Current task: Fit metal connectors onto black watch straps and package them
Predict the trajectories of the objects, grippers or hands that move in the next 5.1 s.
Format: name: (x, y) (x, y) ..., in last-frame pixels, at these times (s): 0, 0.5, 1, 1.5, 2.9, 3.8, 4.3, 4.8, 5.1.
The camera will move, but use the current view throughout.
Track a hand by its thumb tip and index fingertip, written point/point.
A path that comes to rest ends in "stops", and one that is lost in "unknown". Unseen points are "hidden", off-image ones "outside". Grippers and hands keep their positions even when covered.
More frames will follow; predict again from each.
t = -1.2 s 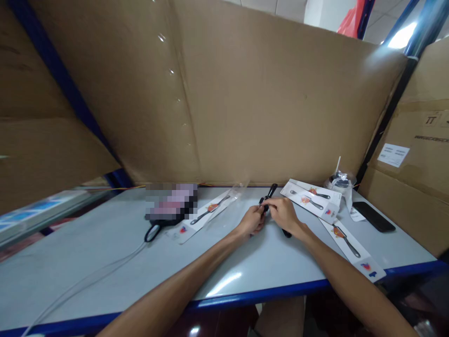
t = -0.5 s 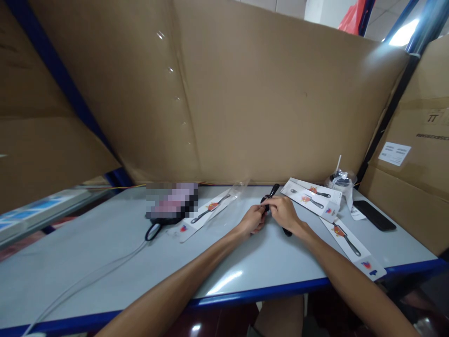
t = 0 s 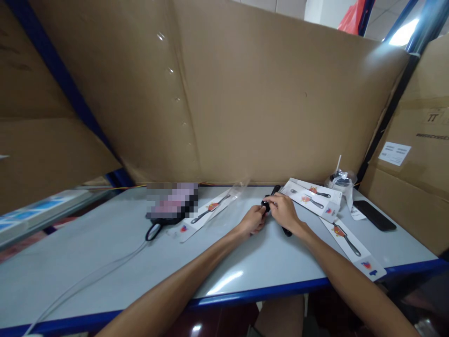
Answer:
black spokeshave handle: (267, 206) (267, 206) (267, 205) (266, 206) (268, 205) (268, 206) (268, 202) (269, 199) (263, 196)
flat metal blade: hidden hidden hidden hidden hidden hidden (268, 201) (273, 199) (278, 201)
small black cap plate: hidden hidden (268, 201) (267, 203) (269, 201) (272, 201) (287, 209) hidden hidden
left hand: (266, 207)/(265, 213) (270, 208)/(266, 216) (268, 207)/(265, 215) (271, 205)/(266, 216) (273, 205)/(267, 216) (271, 205)/(266, 214) (269, 204)/(263, 212) (270, 201)/(265, 212) (265, 197)/(261, 209)
right hand: (271, 202)/(262, 202) (271, 205)/(265, 203) (270, 204)/(265, 201) (268, 204)/(264, 204) (270, 204)/(267, 203) (271, 200)/(270, 198) (289, 209)/(290, 211) (277, 198)/(276, 204) (282, 200)/(281, 204)

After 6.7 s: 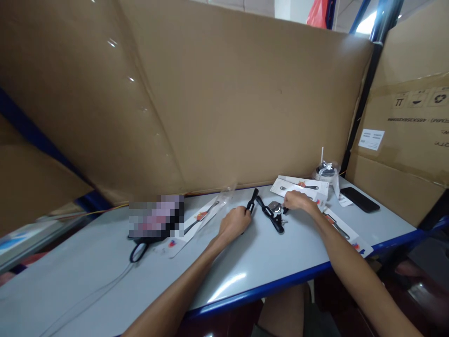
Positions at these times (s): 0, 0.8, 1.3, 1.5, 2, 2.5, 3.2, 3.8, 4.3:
white printed packaging card: (302, 193) (302, 193) (302, 193) (302, 193) (302, 193) (302, 193) (297, 198) (256, 207) (242, 205)
left hand: (251, 213)/(247, 218) (251, 215)/(254, 208) (249, 210)/(258, 202) (250, 216)/(255, 219) (250, 224)/(249, 226) (252, 221)/(250, 226) (261, 207)/(254, 222) unknown
right hand: (287, 206)/(288, 206) (262, 208)/(262, 211) (283, 178)/(281, 183) (278, 187)/(278, 197) (267, 197)/(268, 205) (267, 194)/(263, 191) (309, 195)/(312, 197) (276, 207)/(284, 212) (257, 231)/(257, 224)

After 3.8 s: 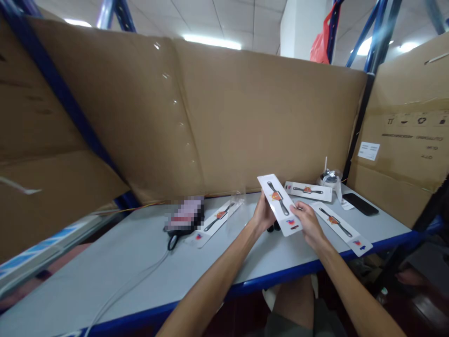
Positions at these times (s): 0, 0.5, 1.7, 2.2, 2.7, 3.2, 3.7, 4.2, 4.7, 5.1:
white printed packaging card: (279, 202) (261, 204) (266, 207) (266, 207) (268, 208) (271, 206) (272, 205) (272, 223) (274, 243) (280, 249)
right hand: (290, 206)/(296, 211) (276, 224)/(273, 220) (278, 227)/(284, 222) (278, 229)/(274, 227) (276, 233)/(275, 234) (276, 223)/(273, 225) (277, 226)/(273, 229) (282, 257)/(273, 259) (305, 277)/(298, 272) (300, 270)/(295, 293)

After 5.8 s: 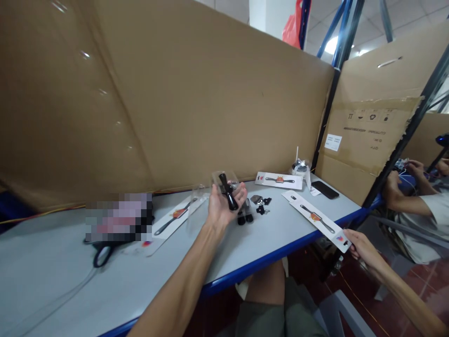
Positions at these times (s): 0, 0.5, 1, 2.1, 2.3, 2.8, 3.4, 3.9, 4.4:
black spokeshave handle: (227, 190) (233, 190) (235, 189) (261, 182) (261, 187) (256, 189) stops
white printed packaging card: (316, 218) (311, 211) (302, 207) stops
clear plastic blister shell: (228, 190) (233, 191) (236, 191) (233, 186) (204, 188) (196, 203) (202, 197) (207, 200) (201, 206)
left hand: (215, 185)/(231, 183) (219, 184)/(236, 183) (222, 184)/(238, 183) (233, 183)/(236, 185) (208, 181)/(208, 178) (194, 196)/(188, 198) (212, 198)/(204, 198) (217, 195)/(209, 197) (186, 212)/(181, 208)
right hand: (342, 229)/(345, 242) (330, 227)/(333, 241) (310, 224)/(321, 244) (256, 173)/(255, 180) (257, 179)/(256, 182) (254, 183)/(253, 187) stops

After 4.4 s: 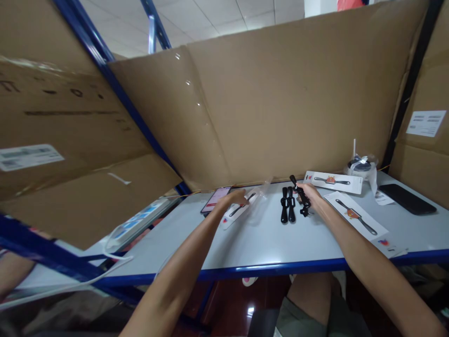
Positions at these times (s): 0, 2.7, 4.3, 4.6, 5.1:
white printed packaging card: (239, 207) (359, 219) stops
clear plastic blister shell: (258, 199) (264, 199) (256, 203) (256, 201) (248, 195)
clear plastic blister shell: (254, 200) (262, 204) (256, 205) (256, 203) (248, 197)
left hand: (248, 203)/(246, 199) (271, 174)/(263, 172) (256, 193)/(251, 190) (265, 190)/(260, 190) (254, 193)/(256, 186)

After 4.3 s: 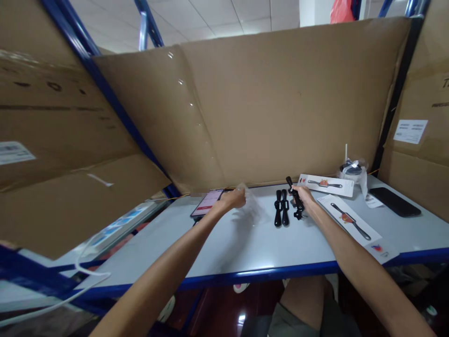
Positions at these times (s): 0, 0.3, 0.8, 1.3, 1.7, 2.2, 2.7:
black spokeshave handle: (294, 192) (294, 192) (293, 192) (291, 193) (290, 193) (286, 192) (274, 183)
clear plastic blister shell: (249, 206) (249, 204) (241, 198) (235, 205) stops
clear plastic blister shell: (249, 208) (249, 206) (241, 200) (234, 207) stops
left hand: (249, 196)/(244, 192) (258, 193)/(253, 192) (246, 196)/(249, 188) (274, 190)/(280, 189) (278, 186)/(285, 193) (286, 192)/(286, 203) (275, 186)/(274, 197)

